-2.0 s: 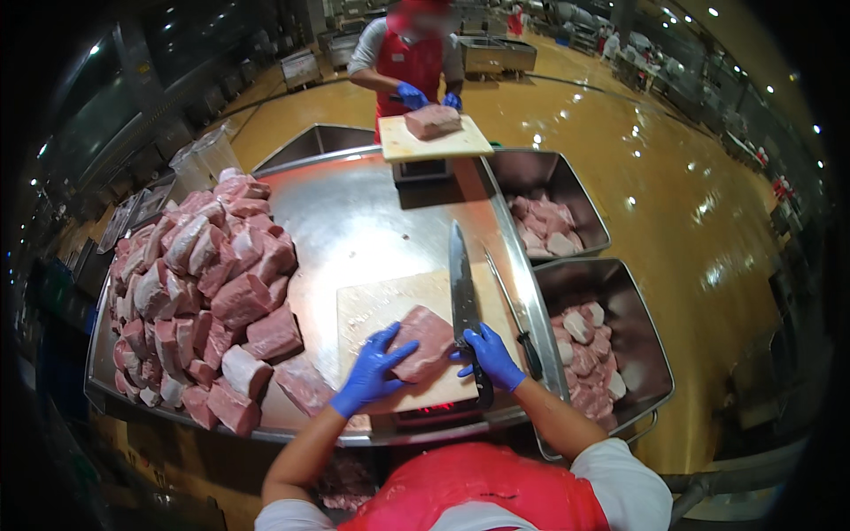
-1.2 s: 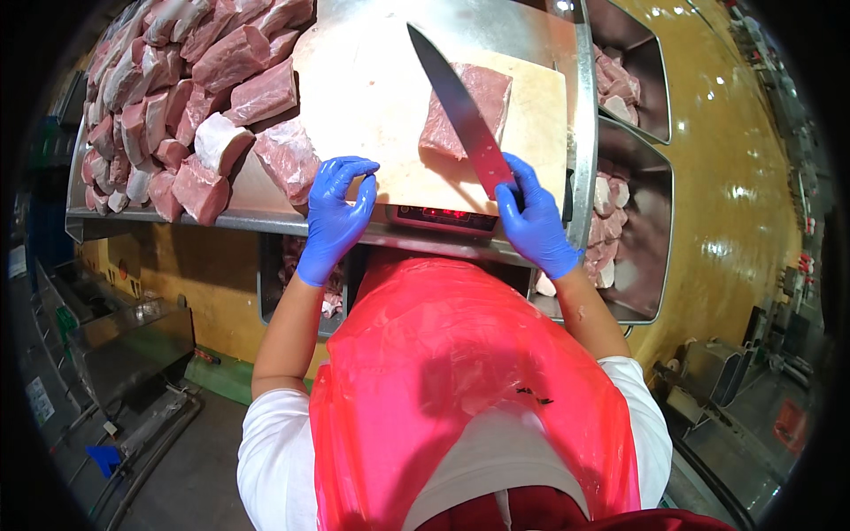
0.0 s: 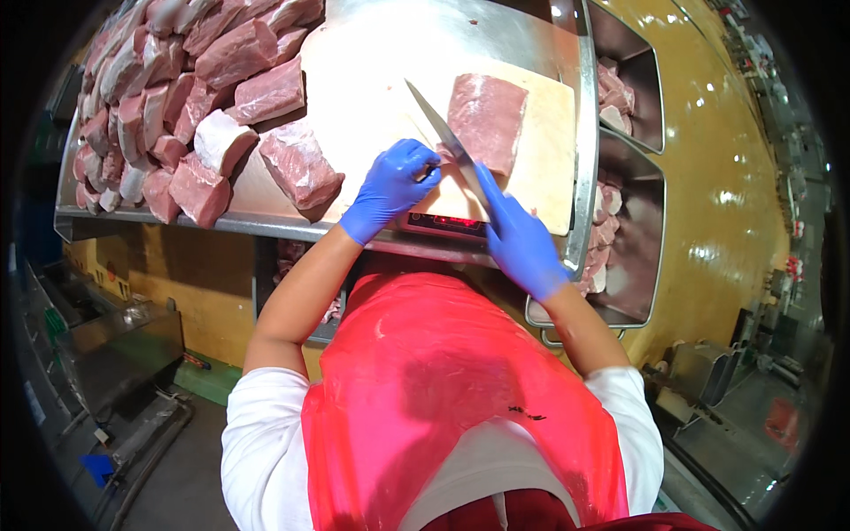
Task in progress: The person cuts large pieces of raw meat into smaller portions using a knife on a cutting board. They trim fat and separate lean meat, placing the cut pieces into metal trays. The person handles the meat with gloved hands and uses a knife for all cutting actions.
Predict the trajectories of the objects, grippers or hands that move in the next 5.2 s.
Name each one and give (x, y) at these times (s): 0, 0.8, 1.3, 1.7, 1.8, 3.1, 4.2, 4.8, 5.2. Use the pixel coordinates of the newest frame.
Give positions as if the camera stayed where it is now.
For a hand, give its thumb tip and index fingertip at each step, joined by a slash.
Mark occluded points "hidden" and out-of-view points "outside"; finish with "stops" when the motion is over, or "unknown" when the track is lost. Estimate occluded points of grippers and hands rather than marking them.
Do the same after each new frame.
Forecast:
large knife with black handle: (462, 157) (498, 137) (434, 119) (505, 232) (509, 225) (517, 114) (494, 151) (471, 172) (498, 183)
small pink meat scrap: (444, 155) (429, 127) (356, 147) (290, 173) (251, 207) hidden hidden hidden hidden
left hand: (439, 169)/(435, 161) (442, 157)/(427, 119) (416, 154)/(415, 143) (292, 177)/(291, 168) (257, 211)/(254, 205) (482, 120)/(497, 97) (415, 161)/(411, 155) (409, 179)/(402, 184) (390, 195)/(384, 201)
right hand: (495, 221)/(485, 168) (518, 230)/(528, 163) (454, 191)/(453, 132) (531, 285)/(530, 251) (532, 269)/(535, 251) (513, 117)/(504, 114) (523, 214)/(511, 155) (529, 217)/(487, 177) (548, 210)/(510, 183)

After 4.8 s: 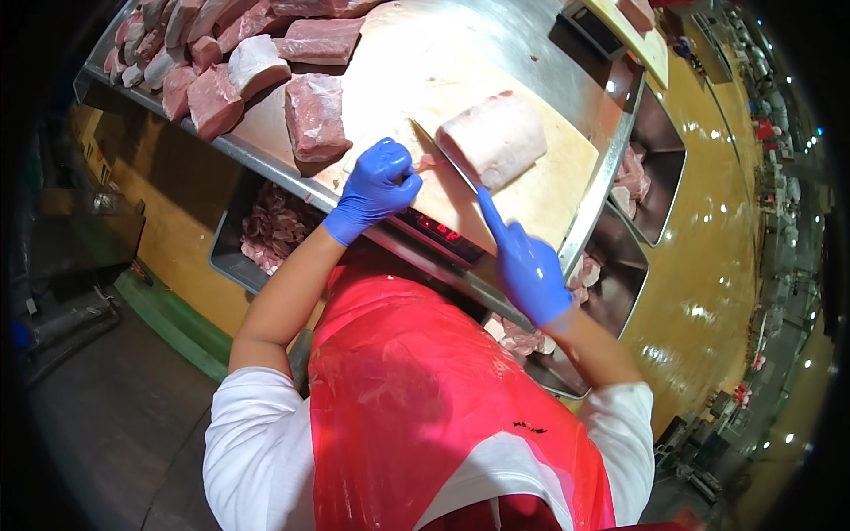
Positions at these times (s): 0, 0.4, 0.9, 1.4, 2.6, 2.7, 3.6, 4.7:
large knife with black handle: (473, 186) (494, 207) (559, 189) (541, 239) (560, 206) (553, 201) (472, 160) (463, 204)
rectangular pork loin piece with white fat side: (491, 142) (491, 142) (491, 142) (467, 132) (504, 156) stops
left hand: (411, 170)/(403, 172) (387, 178)/(379, 181) (272, 234)/(251, 215) (500, 111)/(481, 104) (373, 154)/(378, 140) (343, 130)/(346, 121) (383, 152)/(388, 146) (423, 171)/(417, 166)
right hand: (511, 250)/(486, 196) (531, 251)/(505, 212) (558, 232)/(573, 194) (534, 255)/(536, 246) (556, 213)/(557, 212) (548, 209)/(544, 212) (477, 222)/(494, 172) (471, 277)/(477, 218)

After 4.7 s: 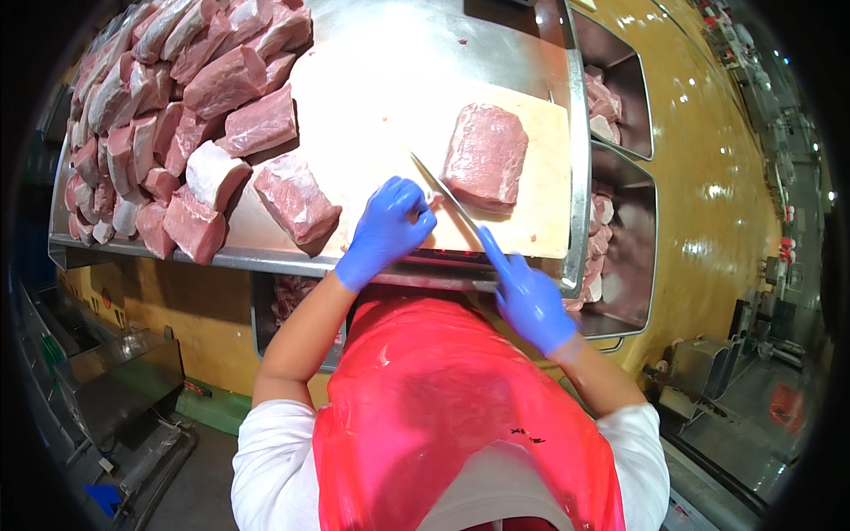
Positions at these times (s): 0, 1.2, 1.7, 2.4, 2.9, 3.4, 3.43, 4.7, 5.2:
large knife with black handle: (469, 223) (507, 197) (509, 221) (536, 202) (528, 203) (510, 205) (499, 204) (461, 181) (506, 272)
left hand: (421, 209)/(413, 208) (335, 198)/(347, 186) (345, 256)/(352, 246) (466, 218)/(467, 209) (466, 217)/(464, 211) (459, 221)/(455, 218) (456, 221)/(453, 219) (443, 222)/(437, 214) (408, 181)/(400, 175)
right hand: (503, 284)/(487, 232) (531, 244)/(532, 238) (538, 244)/(528, 213) (566, 255)/(564, 216) (546, 251)/(551, 211) (529, 255)/(536, 213) (522, 255)/(526, 211) (487, 244)/(487, 194) (524, 336)/(518, 282)

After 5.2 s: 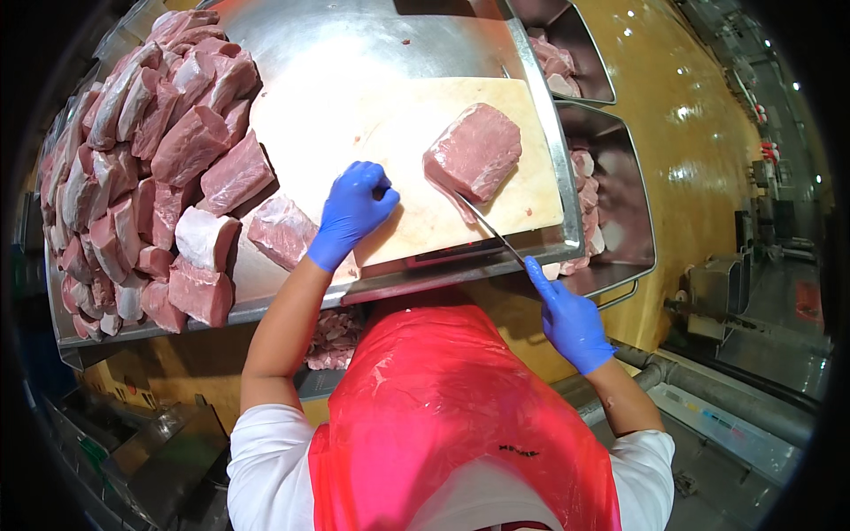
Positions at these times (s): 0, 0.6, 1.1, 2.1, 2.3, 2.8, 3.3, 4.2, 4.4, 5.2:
large knife with black handle: (513, 251) (526, 178) (447, 186) (479, 197) (473, 161) (455, 199) (460, 199) (480, 233) (532, 216) (540, 165)
small pink meat scrap: hidden hidden hidden hidden hidden hidden (434, 200) (405, 158) hidden hidden
left hand: (394, 193)/(386, 190) (477, 219)/(473, 208) (450, 220)/(445, 216) (451, 210)/(445, 202) (441, 208)/(433, 204) (439, 207)/(431, 204) (439, 202)/(433, 190) (394, 179)/(385, 163) (437, 213)/(413, 149) (271, 102)/(270, 116)
right hand: (547, 305)/(528, 257) (549, 235)/(551, 192) (491, 243)/(473, 195) (520, 260)/(505, 206) (514, 234)/(499, 176) (497, 263)/(474, 210) (498, 264)/(477, 208) (516, 295)/(500, 240) (545, 278)/(553, 229) (553, 210)/(553, 165)

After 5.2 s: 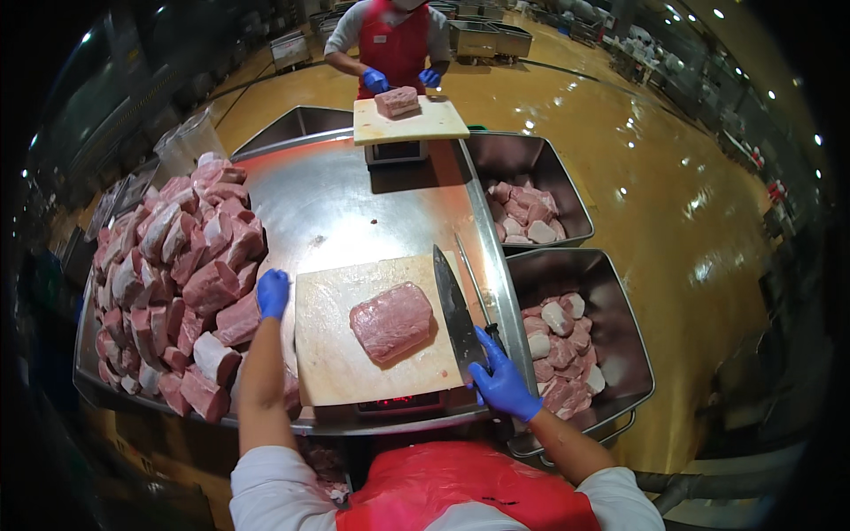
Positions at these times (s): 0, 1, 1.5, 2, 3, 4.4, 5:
large knife with black handle: (462, 332) (490, 329) (636, 346) (506, 320) (441, 315) (424, 279) (483, 291)
rectangular pork loin piece with white fat side: (392, 323) (419, 323) hidden hidden hidden hidden hidden
pork loin piece with white membrane streaks: (287, 390) (287, 390) (287, 390) (263, 362) (407, 313) (385, 314) (405, 333)
left hand: (284, 268)/(284, 277) (400, 294)/(402, 305) (348, 343)/(329, 330) (283, 346)/(279, 326) (403, 303)/(392, 279) (389, 320)/(365, 289) (375, 343)/(365, 315)
right hand: (474, 370)/(478, 330) (488, 340)/(483, 325) (635, 342)/(634, 335) (519, 346)/(521, 343) (439, 338)/(438, 327) (422, 286)/(417, 287) (472, 314)/(473, 311)

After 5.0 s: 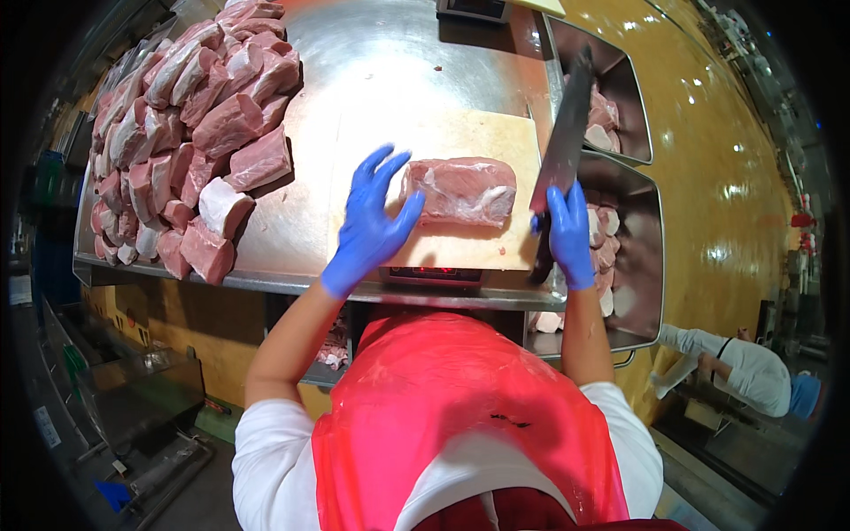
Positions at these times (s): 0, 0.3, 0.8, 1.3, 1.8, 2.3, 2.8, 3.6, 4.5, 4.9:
large knife with black handle: (558, 166) (528, 146) (468, 201) (544, 268) (534, 232) (443, 178) (520, 253) (507, 267) (520, 286) (419, 171)
pork loin piece with white membrane streaks: (460, 192) (470, 174) stops
ragged pork end slice: hidden hidden hidden hidden hidden (428, 202) (404, 213) (420, 227) (414, 217) (389, 196)
left hand: (419, 200)/(411, 164) (442, 196)/(437, 174) (434, 195)/(431, 187) (388, 157)/(377, 147) (461, 180)/(431, 147) (423, 202)/(407, 192) (387, 204)/(375, 192) (430, 243)/(425, 235) (413, 228)/(413, 201) (422, 241)/(418, 226)
right hand: (541, 189)/(539, 185) (522, 160)/(518, 164) (485, 229)/(482, 183) (561, 302)/(558, 256) (537, 270)/(546, 222) (461, 207)/(457, 156) (580, 293)/(550, 262) (547, 306)/(528, 268) (558, 326)/(543, 282) (434, 203)/(441, 155)

